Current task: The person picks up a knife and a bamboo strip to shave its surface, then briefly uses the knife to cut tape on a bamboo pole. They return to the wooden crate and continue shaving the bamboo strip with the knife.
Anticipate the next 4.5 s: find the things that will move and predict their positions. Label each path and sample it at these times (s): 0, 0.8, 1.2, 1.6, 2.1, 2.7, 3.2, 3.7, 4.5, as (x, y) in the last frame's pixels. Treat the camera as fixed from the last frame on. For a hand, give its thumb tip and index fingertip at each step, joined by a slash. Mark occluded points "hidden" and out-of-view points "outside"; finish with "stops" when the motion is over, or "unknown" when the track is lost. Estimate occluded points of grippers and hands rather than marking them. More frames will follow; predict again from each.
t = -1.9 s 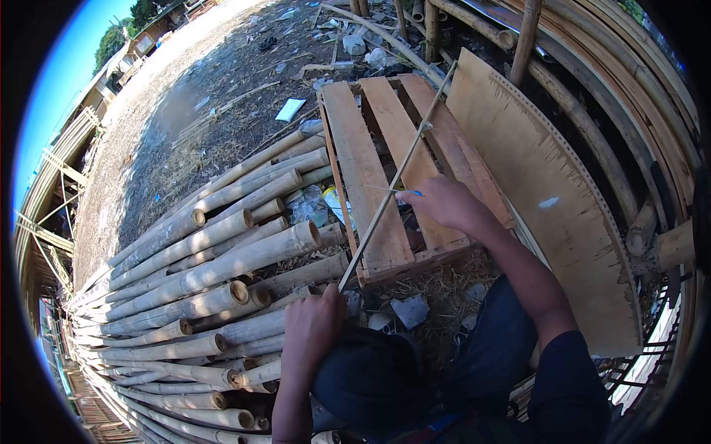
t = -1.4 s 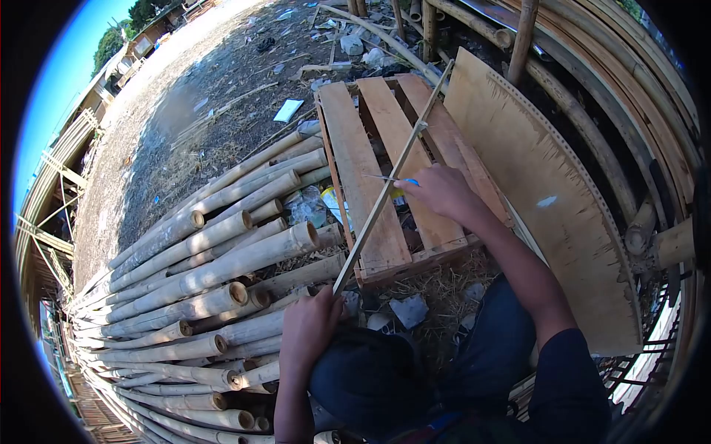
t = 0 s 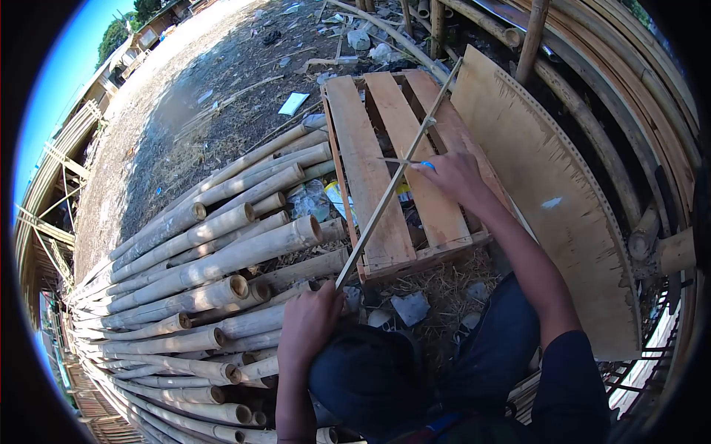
blue-handled knife: (413, 163) (433, 149) (439, 157) (439, 149) (422, 149) (426, 159) (405, 166) (423, 150) (413, 161)
right hand: (415, 169)/(434, 174) (435, 153)/(450, 160) (429, 161)/(450, 174) (435, 157)/(458, 169) (425, 150)/(444, 167) (425, 165)/(447, 174) (403, 173)/(427, 180) (414, 163)/(432, 166) (415, 167)/(434, 172)

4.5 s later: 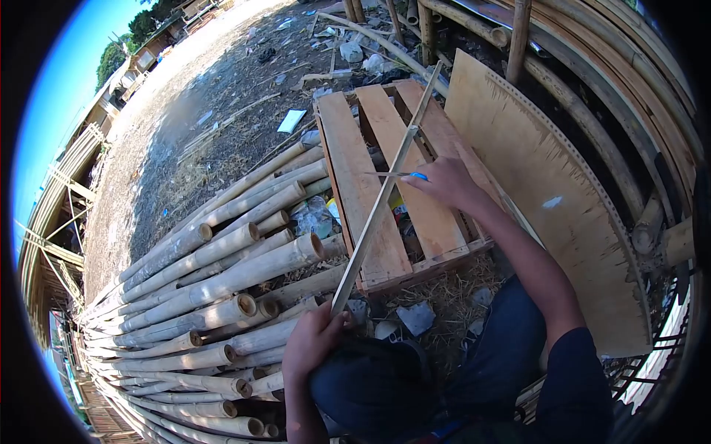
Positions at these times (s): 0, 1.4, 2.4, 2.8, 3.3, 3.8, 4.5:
blue-handled knife: (405, 174) (397, 181) (420, 135) (404, 153) (425, 151) (414, 148) (406, 151)
right hand: (407, 180)/(427, 183) (397, 181)/(422, 187) (407, 156)/(428, 159) (404, 158)/(428, 164) (419, 159)/(440, 170) (415, 155)/(437, 160) (408, 153)/(431, 160)

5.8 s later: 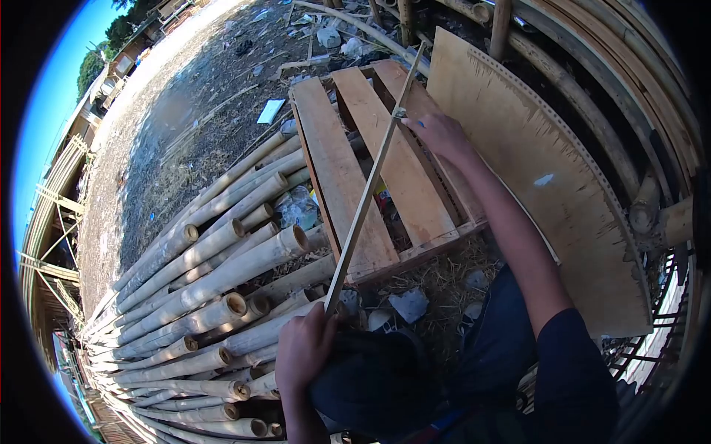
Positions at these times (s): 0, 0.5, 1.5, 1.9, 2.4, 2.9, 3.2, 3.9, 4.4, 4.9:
blue-handled knife: (408, 120) (387, 137) (396, 142) (397, 139) (416, 123) (362, 225) (395, 157) (402, 154) (400, 165) (370, 221)
left hand: (336, 318)/(323, 321) (332, 315)/(321, 317) (337, 320)/(323, 321) (338, 320)/(324, 321) (336, 315)/(323, 321) (334, 315)/(320, 320) (332, 315)/(320, 318) (324, 308)/(330, 315) (326, 296)/(338, 312) (328, 294)/(335, 303)
right hand: (400, 129)/(423, 138) (383, 141)/(408, 150) (393, 155)/(417, 159) (396, 144)/(417, 149) (411, 126)/(430, 137) (360, 232)/(394, 231) (393, 161)/(423, 175) (392, 158)/(417, 172) (387, 166)/(417, 189) (369, 236)/(392, 246)

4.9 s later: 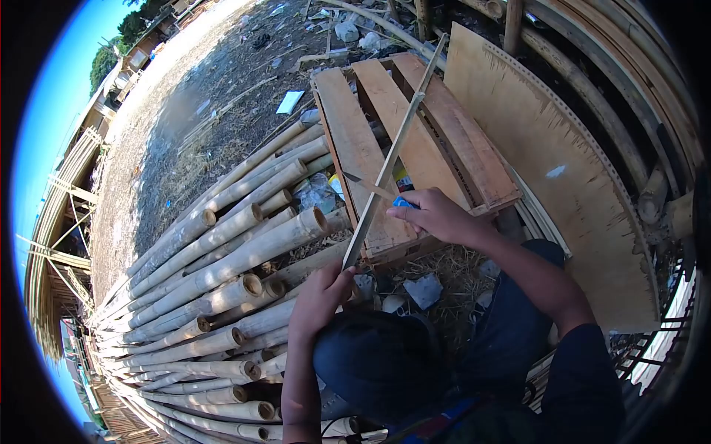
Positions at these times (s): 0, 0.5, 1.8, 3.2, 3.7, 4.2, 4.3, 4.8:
blue-handled knife: (391, 196) (362, 252) (401, 169) (420, 144) (417, 140) (395, 170) (402, 154) (383, 184)
left hand: (348, 266)/(354, 277) (351, 267)/(340, 274) (351, 281)/(333, 284) (343, 288)/(333, 291) (349, 290)/(337, 289) (353, 285)/(357, 284) (355, 287)/(359, 286) (349, 282)/(354, 281)
right hand: (390, 210)/(411, 222) (362, 255)/(381, 264) (397, 179)/(423, 191) (412, 156)/(443, 174) (416, 151)/(438, 163) (396, 175)/(422, 184) (399, 160)/(423, 170) (381, 193)/(411, 201)

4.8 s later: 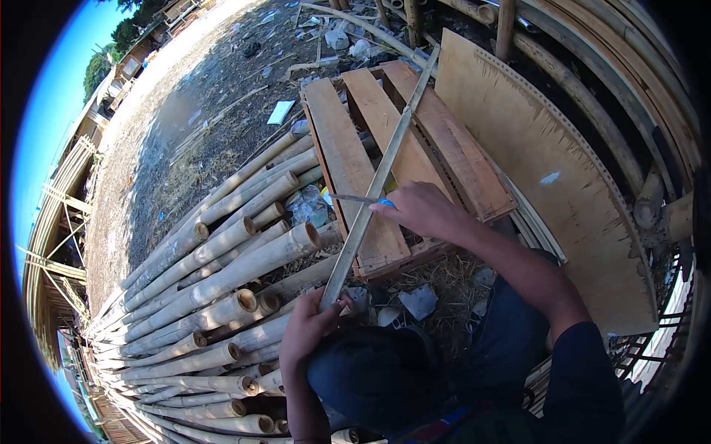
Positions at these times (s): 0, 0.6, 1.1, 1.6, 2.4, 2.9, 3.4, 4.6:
blue-handled knife: (374, 201) (371, 226) (382, 208) (389, 177) (410, 148) (349, 270) (349, 259) (362, 234)
left hand: (343, 302)/(348, 301) (343, 309)/(347, 309) (346, 312)/(345, 311) (346, 312)/(338, 310) (344, 312)/(334, 311) (348, 296)/(335, 302) (346, 294)/(345, 296) (347, 295)/(347, 296)
right hand: (373, 211)/(403, 217) (372, 231)/(400, 231) (382, 215)/(417, 219) (386, 185)/(413, 191) (408, 157)/(429, 167) (350, 276)/(381, 278) (350, 269)/(374, 261) (369, 233)/(394, 230)

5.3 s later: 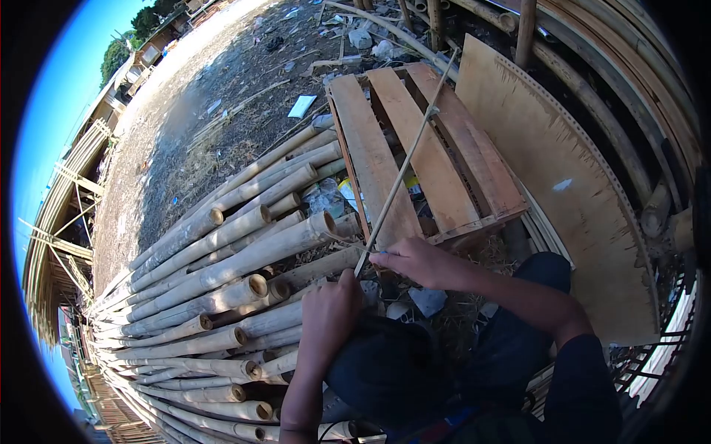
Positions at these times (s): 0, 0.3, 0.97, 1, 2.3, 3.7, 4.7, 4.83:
long thin bamboo strip: (405, 163) (407, 163) (404, 164) (403, 165) (403, 163) (416, 153) (399, 161) (400, 162)
blue-handled knife: (375, 252) (373, 258) (366, 265) (368, 263) (408, 180) (388, 194) (414, 152) (405, 169)
right hand: (372, 256)/(400, 272) (370, 266)/(396, 273) (367, 267)/(392, 275) (367, 269)/(391, 276) (404, 193)/(426, 206) (395, 188)/(418, 196) (410, 162)/(433, 176) (404, 170)/(428, 181)

